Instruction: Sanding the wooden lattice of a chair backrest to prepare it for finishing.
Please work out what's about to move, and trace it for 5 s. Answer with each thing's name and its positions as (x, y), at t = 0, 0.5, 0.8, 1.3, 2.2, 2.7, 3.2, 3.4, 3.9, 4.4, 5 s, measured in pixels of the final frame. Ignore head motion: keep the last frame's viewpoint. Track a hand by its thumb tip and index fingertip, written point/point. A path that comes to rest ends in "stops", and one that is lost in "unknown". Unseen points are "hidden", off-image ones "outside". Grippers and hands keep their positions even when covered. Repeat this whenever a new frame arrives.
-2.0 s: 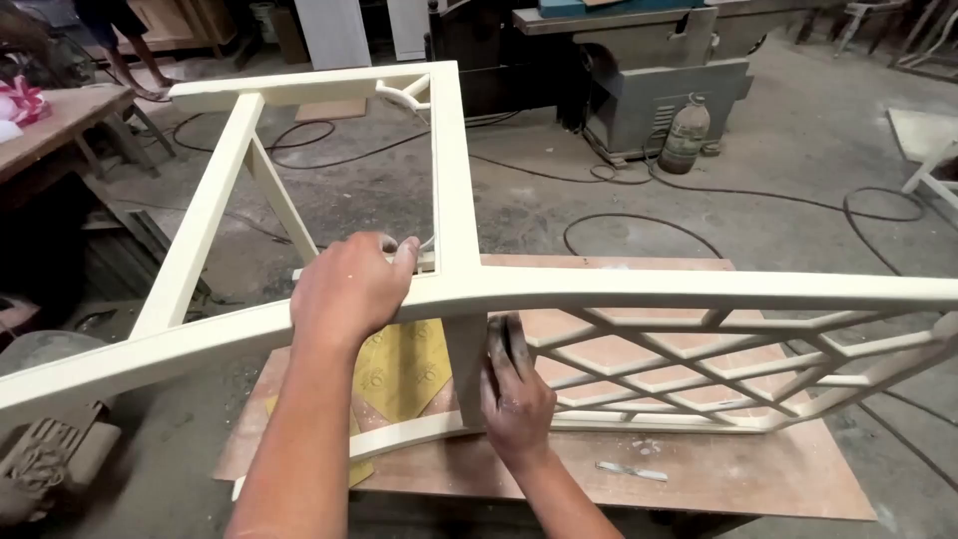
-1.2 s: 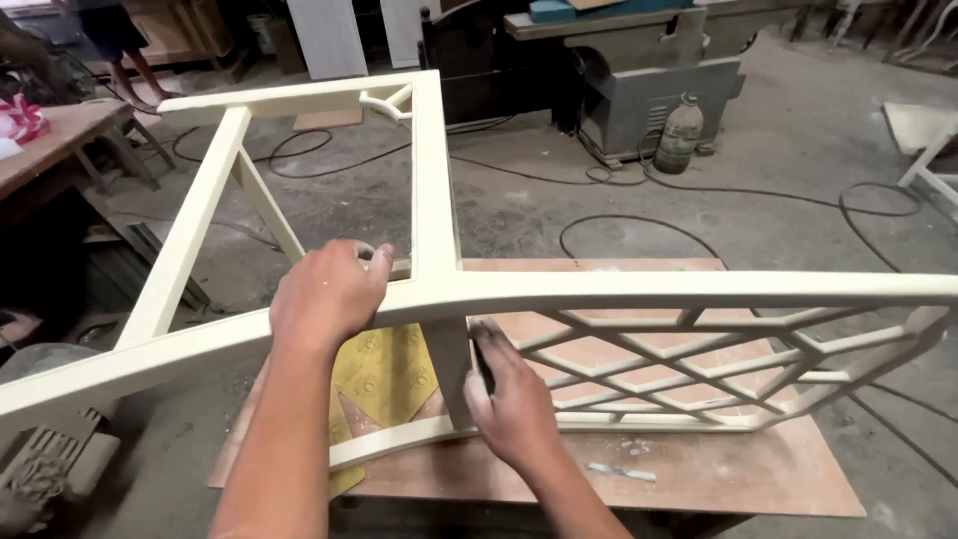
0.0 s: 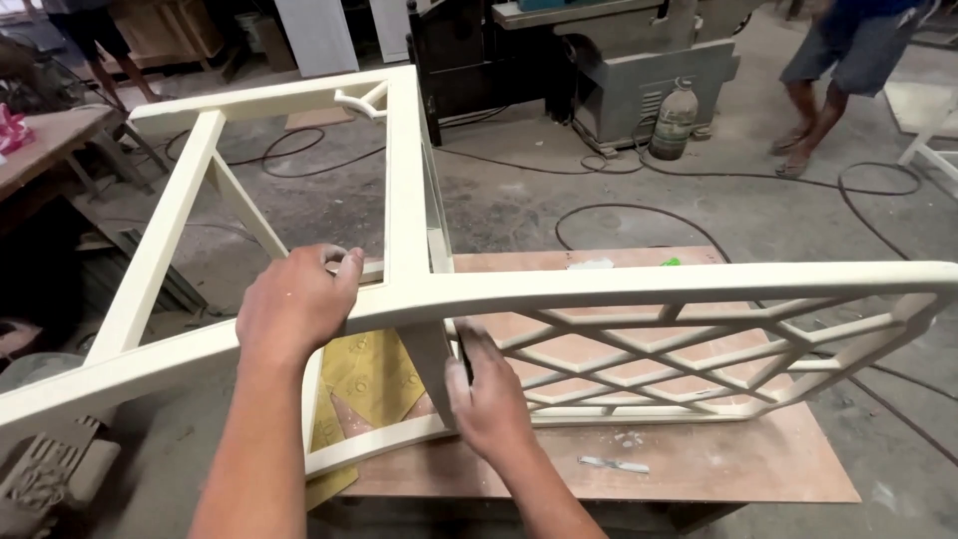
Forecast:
folded grey sandpaper piece: (464, 352) (484, 355) (486, 360) (479, 346) (472, 350) (492, 355) (475, 349) (480, 359) (475, 350) (460, 350) (592, 501)
left hand: (352, 253)/(351, 269) (353, 251)/(356, 274) (354, 251)/(353, 275) (350, 253)/(350, 282) (350, 253)/(346, 296) (353, 252)/(346, 300) (355, 253)/(340, 305) (354, 253)/(344, 303) (355, 265)/(350, 279) (354, 267)/(353, 289) (569, 521)/(551, 450)
right hand: (455, 358)/(457, 322) (474, 376)/(482, 335) (481, 384)/(485, 332) (466, 359)/(472, 320) (460, 376)/(468, 334) (489, 379)/(484, 344) (468, 373)/(474, 332) (472, 381)/(478, 331) (464, 369)/(470, 329) (445, 356)/(450, 323) (573, 514)/(555, 498)

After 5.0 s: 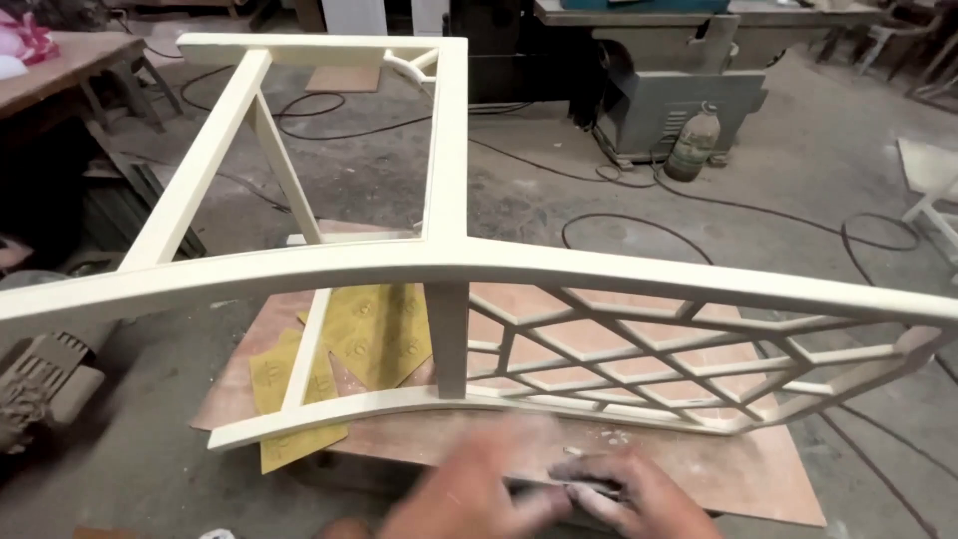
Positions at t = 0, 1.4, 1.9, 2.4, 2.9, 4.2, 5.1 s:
folded grey sandpaper piece: (587, 485) (569, 316) (545, 314) (548, 318) (559, 318) (557, 325) (548, 338)
left hand: (572, 494)/(559, 429) (582, 362)/(574, 311) (546, 352)/(541, 291) (533, 369)/(552, 313) (582, 355)/(567, 310) (594, 369)/(567, 328) (553, 368)/(554, 337)
right hand: (568, 495)/(550, 478) (731, 245)/(735, 250) (728, 245)/(736, 249) (729, 246)/(737, 250) (727, 246)/(739, 252) (731, 240)/(746, 241) (732, 241)/(744, 240)

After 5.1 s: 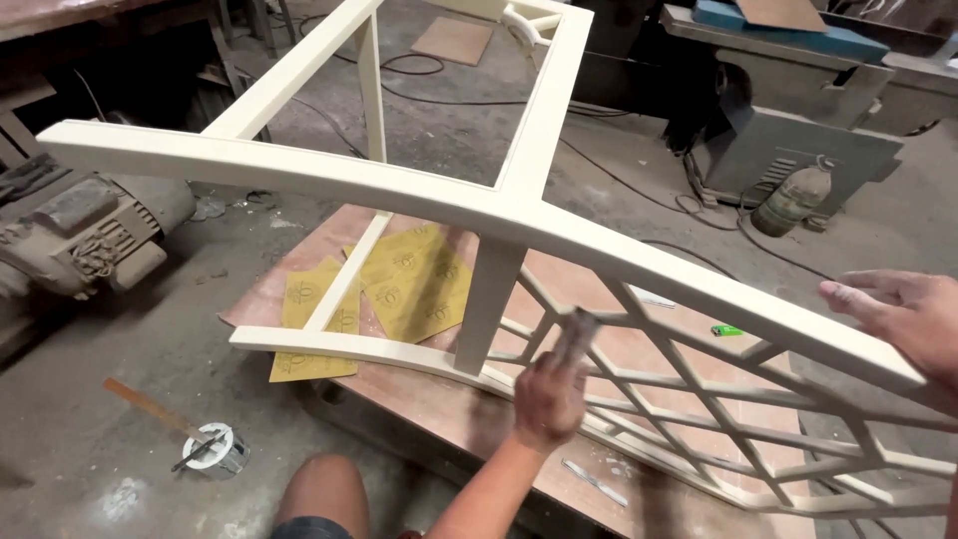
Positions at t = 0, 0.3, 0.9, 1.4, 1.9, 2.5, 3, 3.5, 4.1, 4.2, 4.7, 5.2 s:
folded grey sandpaper piece: (581, 328) (581, 319) (570, 351) (608, 317) (595, 313) (597, 325) (728, 340) (693, 334) (658, 320) (705, 339) (699, 335) (647, 312)
left hand: (576, 361)/(588, 328) (576, 356)/(579, 320) (565, 392)/(568, 357) (623, 354)/(620, 309) (599, 321)/(609, 308) (592, 352)/(618, 314) (735, 392)/(736, 345) (679, 387)/(703, 332) (638, 371)/(675, 324) (705, 391)/(722, 346) (683, 391)/(710, 334) (640, 350)/(645, 322)
right hand: (824, 283)/(837, 288) (823, 278)/(838, 285) (822, 279)/(842, 282) (822, 284)/(830, 294) (826, 280)/(832, 293) (826, 279)/(835, 290) (829, 277)/(854, 277) stops

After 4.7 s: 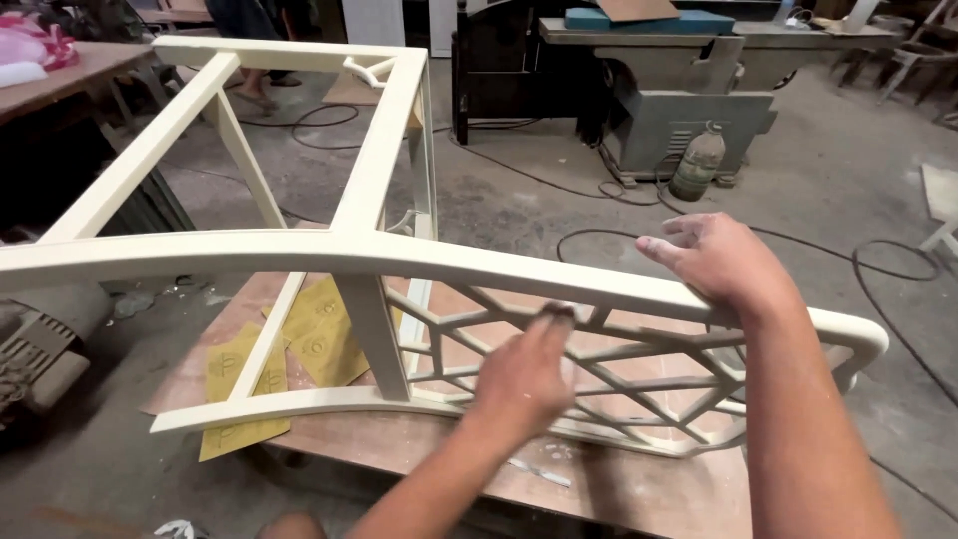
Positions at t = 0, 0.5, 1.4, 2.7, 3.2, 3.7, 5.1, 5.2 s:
folded grey sandpaper piece: (558, 316) (508, 306) (460, 290) (458, 298) (470, 497) (580, 410) (606, 315) (601, 314)
left hand: (553, 369)/(571, 312) (505, 342)/(513, 315) (436, 320)/(473, 291) (411, 338)/(460, 308) (488, 494)/(468, 501) (451, 374)/(455, 326) (441, 218)/(433, 247) (440, 220)/(433, 245)
right hand: (636, 242)/(665, 234) (638, 239)/(665, 236) (640, 242)/(662, 237) (644, 230)/(673, 223) (473, 522)/(487, 491) (603, 437)/(604, 449) (641, 347)/(626, 333) (629, 346)/(607, 325)

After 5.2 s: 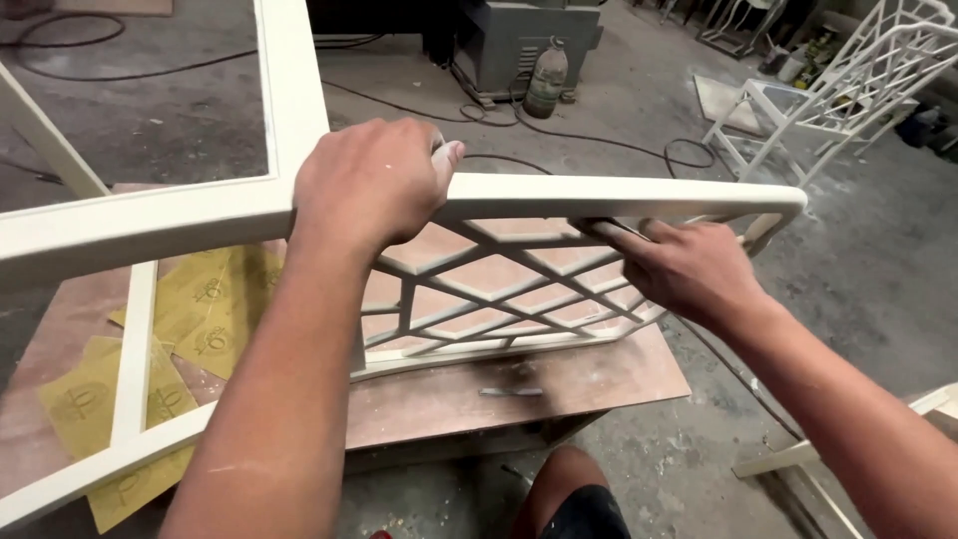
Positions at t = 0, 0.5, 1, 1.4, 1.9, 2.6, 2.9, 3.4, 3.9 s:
folded grey sandpaper piece: (599, 228) (603, 227) (598, 227) (605, 227) (605, 230) (607, 233) (637, 244) (639, 250) (616, 241)
right hand: (633, 253)/(608, 237) (637, 259)/(604, 234) (625, 256)/(605, 231) (637, 254)/(608, 237) (625, 254)/(595, 237) (618, 251)/(593, 235) (647, 271)/(631, 256) (611, 240)/(629, 247) (592, 233)/(609, 250)

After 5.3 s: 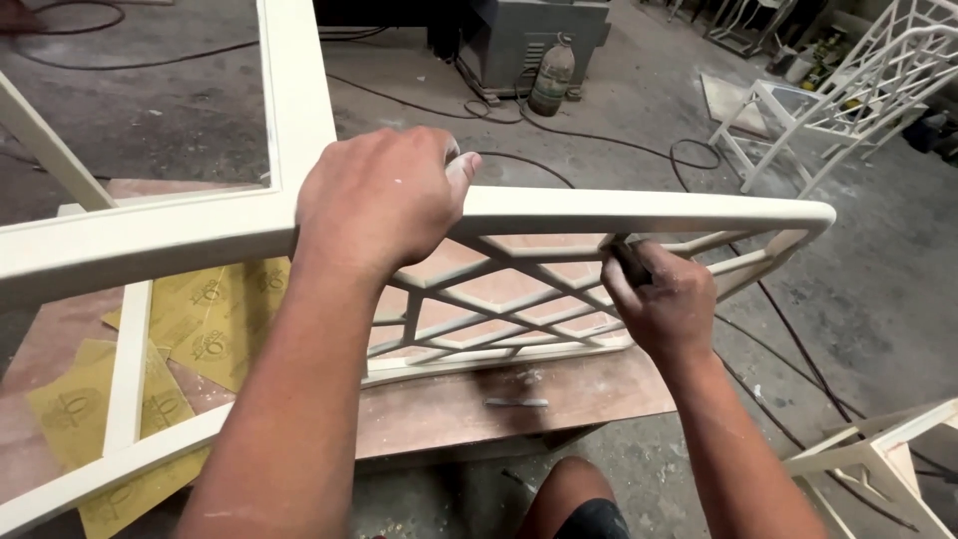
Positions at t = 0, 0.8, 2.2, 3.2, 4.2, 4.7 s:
folded grey sandpaper piece: (629, 260) (632, 262) (592, 432) (659, 277) (586, 296) (556, 308)
left hand: (454, 159)/(440, 176) (453, 159)/(440, 177) (594, 463)/(577, 428) (521, 84)/(474, 70) (464, 119)/(441, 138) (464, 120)/(439, 143)
right hand: (611, 256)/(634, 285) (608, 245)/(622, 272) (614, 415)/(612, 429) (650, 269)/(641, 284) (604, 249)/(602, 278) (581, 253)/(577, 278)

